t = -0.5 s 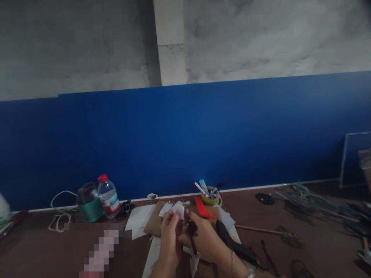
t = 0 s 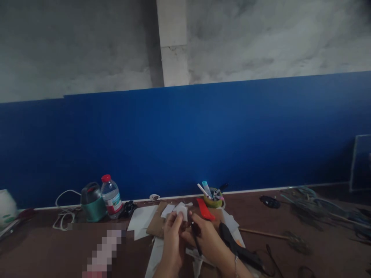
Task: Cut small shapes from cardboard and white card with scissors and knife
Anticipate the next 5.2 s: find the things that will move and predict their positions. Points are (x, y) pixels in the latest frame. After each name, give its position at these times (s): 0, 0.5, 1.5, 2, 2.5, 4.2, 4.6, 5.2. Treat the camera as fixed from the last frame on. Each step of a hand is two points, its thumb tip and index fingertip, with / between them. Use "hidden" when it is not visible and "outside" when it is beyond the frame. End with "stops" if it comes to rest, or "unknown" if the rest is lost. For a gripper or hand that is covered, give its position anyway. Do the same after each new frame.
black-handled scissors: (192, 227) (195, 223) (198, 216) (195, 225) (195, 224) (199, 223) (202, 225) (202, 226)
left hand: (182, 213)/(180, 215) (182, 212)/(179, 214) (191, 219)/(190, 217) (187, 215)/(186, 213) (187, 216)/(187, 214) (187, 216)/(187, 213) (189, 218)/(188, 218) (189, 218)/(188, 217)

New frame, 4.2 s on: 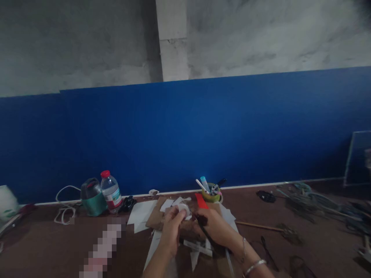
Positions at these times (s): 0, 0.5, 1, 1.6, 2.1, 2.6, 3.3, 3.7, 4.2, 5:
black-handled scissors: (197, 217) (199, 218) (200, 220) (201, 219) (201, 219) (201, 219) (198, 207) (193, 214) stops
left hand: (186, 210)/(186, 207) (187, 212)/(187, 212) (187, 212)/(186, 211) (187, 211)/(183, 209) (185, 210)/(182, 205) (185, 211)/(182, 204) (190, 212)/(187, 210) (183, 208)/(177, 209) stops
right hand: (198, 227)/(196, 227) (203, 229)/(204, 230) (204, 229)/(205, 232) (203, 227)/(206, 233) (202, 227)/(206, 233) (204, 227)/(206, 232) (195, 216)/(195, 217) (199, 222)/(193, 218) (201, 219)/(195, 220) (204, 222)/(201, 224)

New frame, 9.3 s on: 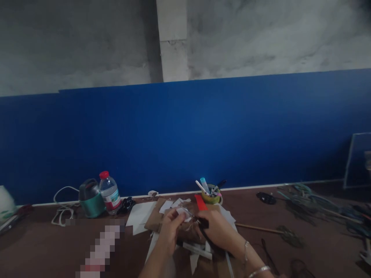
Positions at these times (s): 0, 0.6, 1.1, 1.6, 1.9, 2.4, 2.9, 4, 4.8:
black-handled scissors: (196, 218) (197, 216) (195, 218) (201, 209) (199, 209) (198, 216) (196, 216) stops
small white card piece: (182, 212) (182, 213) (183, 214) (184, 214) (189, 216) (185, 212) (183, 212) stops
left hand: (187, 214)/(186, 209) (187, 213)/(186, 211) (189, 215)/(188, 216) (190, 216)/(189, 214) (195, 220)/(191, 221) (187, 213)/(187, 212) (187, 213)/(187, 213) (185, 214)/(185, 212) (183, 212)/(184, 211)
right hand: (202, 228)/(199, 229) (202, 224)/(202, 227) (202, 227)/(202, 232) (197, 217)/(196, 218) (194, 217)/(194, 217) (198, 223)/(194, 222) (201, 222)/(196, 223) (204, 220)/(201, 225) (208, 223)/(203, 225)

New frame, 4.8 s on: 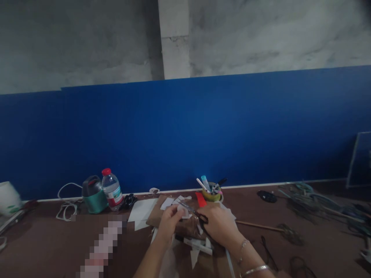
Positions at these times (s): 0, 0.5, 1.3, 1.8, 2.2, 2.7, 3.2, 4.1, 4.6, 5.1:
right hand: (208, 219)/(203, 222) (207, 219)/(203, 224) (199, 221)/(193, 221) (204, 223)/(202, 228) unknown

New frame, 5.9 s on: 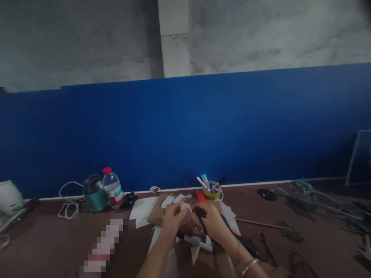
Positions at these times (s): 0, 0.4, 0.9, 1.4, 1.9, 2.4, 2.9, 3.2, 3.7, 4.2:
black-handled scissors: (196, 210) (194, 208) (194, 210) (194, 210) (194, 210) (194, 212) (195, 214) (197, 208) (193, 217) (192, 221)
right hand: (192, 214)/(191, 217) (202, 212)/(196, 212) (203, 213)/(197, 215) (203, 214)/(199, 218) (204, 214)/(198, 217) (206, 217)/(202, 221) (206, 219)/(204, 224) (200, 216)/(200, 210) (194, 225)/(195, 230) (189, 229)/(196, 232)

